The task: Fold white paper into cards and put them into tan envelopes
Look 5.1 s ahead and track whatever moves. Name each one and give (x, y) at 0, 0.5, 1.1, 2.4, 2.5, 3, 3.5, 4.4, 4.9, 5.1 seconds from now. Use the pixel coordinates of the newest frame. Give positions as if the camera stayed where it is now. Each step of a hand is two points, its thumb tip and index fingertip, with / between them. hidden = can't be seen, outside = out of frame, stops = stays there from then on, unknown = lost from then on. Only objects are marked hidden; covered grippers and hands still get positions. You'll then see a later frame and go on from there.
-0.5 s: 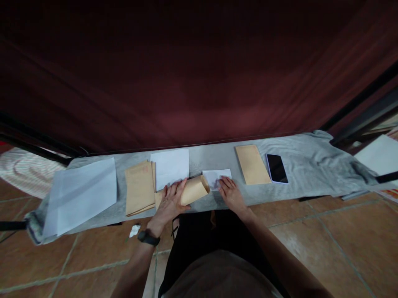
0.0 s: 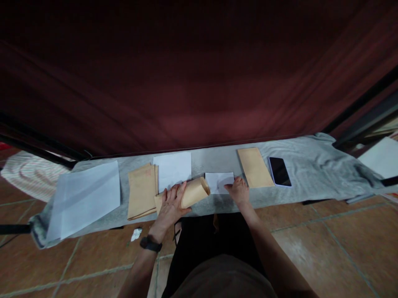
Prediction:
tan envelope: (182, 196) (182, 197) (182, 197) (193, 196) (194, 195) (196, 197) (200, 198) (204, 197) stops
folded white paper card: (220, 183) (227, 180) (221, 189) (221, 191) (220, 192) (222, 195) (225, 196) (227, 193) hidden hidden
left hand: (188, 206)/(185, 183) (188, 207)/(184, 183) (188, 207)/(185, 183) (197, 209)/(196, 183) (198, 209)/(197, 183) (200, 210)/(200, 184) (205, 216)/(204, 185) (212, 213)/(214, 184) (214, 213)/(217, 184) unknown
right hand: (227, 185)/(234, 181) (236, 182)/(236, 182) (233, 187)/(232, 187) (233, 188)/(231, 194) (230, 189)/(229, 194) (226, 192)/(223, 196) (227, 193)/(225, 198) (227, 197)/(224, 202) stops

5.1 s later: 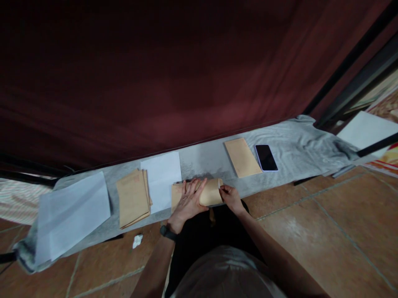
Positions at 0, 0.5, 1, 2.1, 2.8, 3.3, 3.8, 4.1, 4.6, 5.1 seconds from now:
tan envelope: (197, 195) (198, 194) (199, 192) (204, 169) (202, 170) stops
right hand: (220, 190)/(217, 194) (220, 190)/(220, 193) (221, 188)/(223, 183) (219, 185)/(222, 187) (215, 191)/(209, 182) (214, 191)/(209, 182) (214, 191)/(209, 183) (216, 191)/(209, 184) (218, 188)/(211, 184) (207, 175)/(201, 167)

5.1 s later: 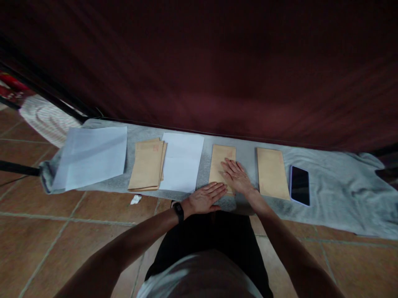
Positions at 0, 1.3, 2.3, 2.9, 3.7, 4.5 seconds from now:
left hand: (221, 210)/(228, 192) (221, 209)/(226, 193) (222, 210)/(225, 194) (216, 208)/(225, 194) (217, 197)/(221, 197) (226, 162)/(229, 154)
right hand: (225, 174)/(222, 163) (217, 168)/(212, 159) (218, 184)/(211, 176) (218, 184)/(211, 176) (220, 194)/(215, 182) (221, 195)/(213, 187)

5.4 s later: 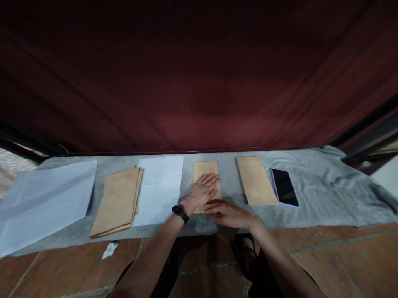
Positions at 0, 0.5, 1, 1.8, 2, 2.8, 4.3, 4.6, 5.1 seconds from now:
left hand: (215, 190)/(220, 181) (215, 208)/(221, 196) (219, 219)/(219, 203) (218, 220)/(222, 209) (218, 220)/(223, 207) (215, 227)/(222, 208) (210, 225)/(223, 208) (212, 232)/(221, 210) (214, 240)/(219, 211)
right hand: (211, 221)/(201, 217) (216, 215)/(213, 219) (210, 196)/(204, 189) (204, 194)/(198, 186) (200, 185)/(195, 177) (201, 181)/(199, 171) (209, 175)/(215, 165) (210, 178)/(213, 167) (214, 195)/(212, 182)

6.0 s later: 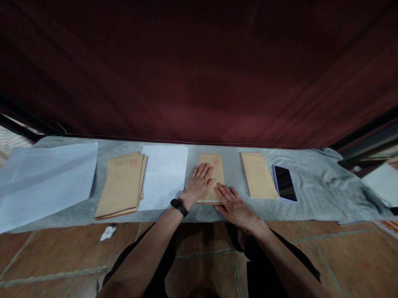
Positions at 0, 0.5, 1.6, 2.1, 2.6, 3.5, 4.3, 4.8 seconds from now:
left hand: (212, 180)/(213, 169) (214, 189)/(217, 177) (209, 206)/(214, 193) (208, 201)/(212, 194) (206, 200)/(212, 195) (208, 203)/(214, 198) (207, 204)/(214, 197) (205, 203)/(211, 199)
right hand: (217, 207)/(215, 190) (219, 208)/(214, 192) (223, 202)/(216, 198) (223, 200)/(219, 199) (222, 198)/(217, 197) (217, 191)/(210, 181) (216, 193)/(210, 182) (207, 219)/(209, 202)

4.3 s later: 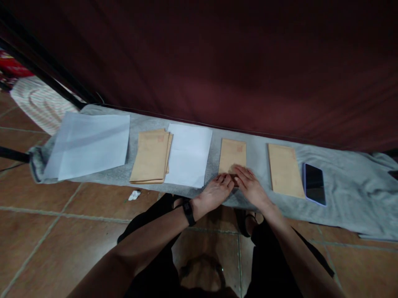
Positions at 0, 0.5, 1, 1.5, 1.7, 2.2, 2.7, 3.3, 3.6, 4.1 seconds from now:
left hand: (226, 188)/(234, 183) (224, 187)/(230, 184) (223, 186)/(232, 181) (248, 185)/(247, 172) (247, 172)/(246, 161) (248, 158)/(247, 147) (247, 163)/(247, 152) (241, 178)/(245, 167) (237, 184)/(242, 174) (235, 184)/(241, 174)
right hand: (237, 179)/(232, 168) (225, 201)/(228, 186) (237, 200)/(239, 185) (237, 201)/(238, 188) (236, 201)/(239, 186) (237, 200)/(239, 185) (236, 199)/(237, 185) (234, 200)/(235, 186) (235, 200)/(235, 187) (235, 201)/(238, 186)

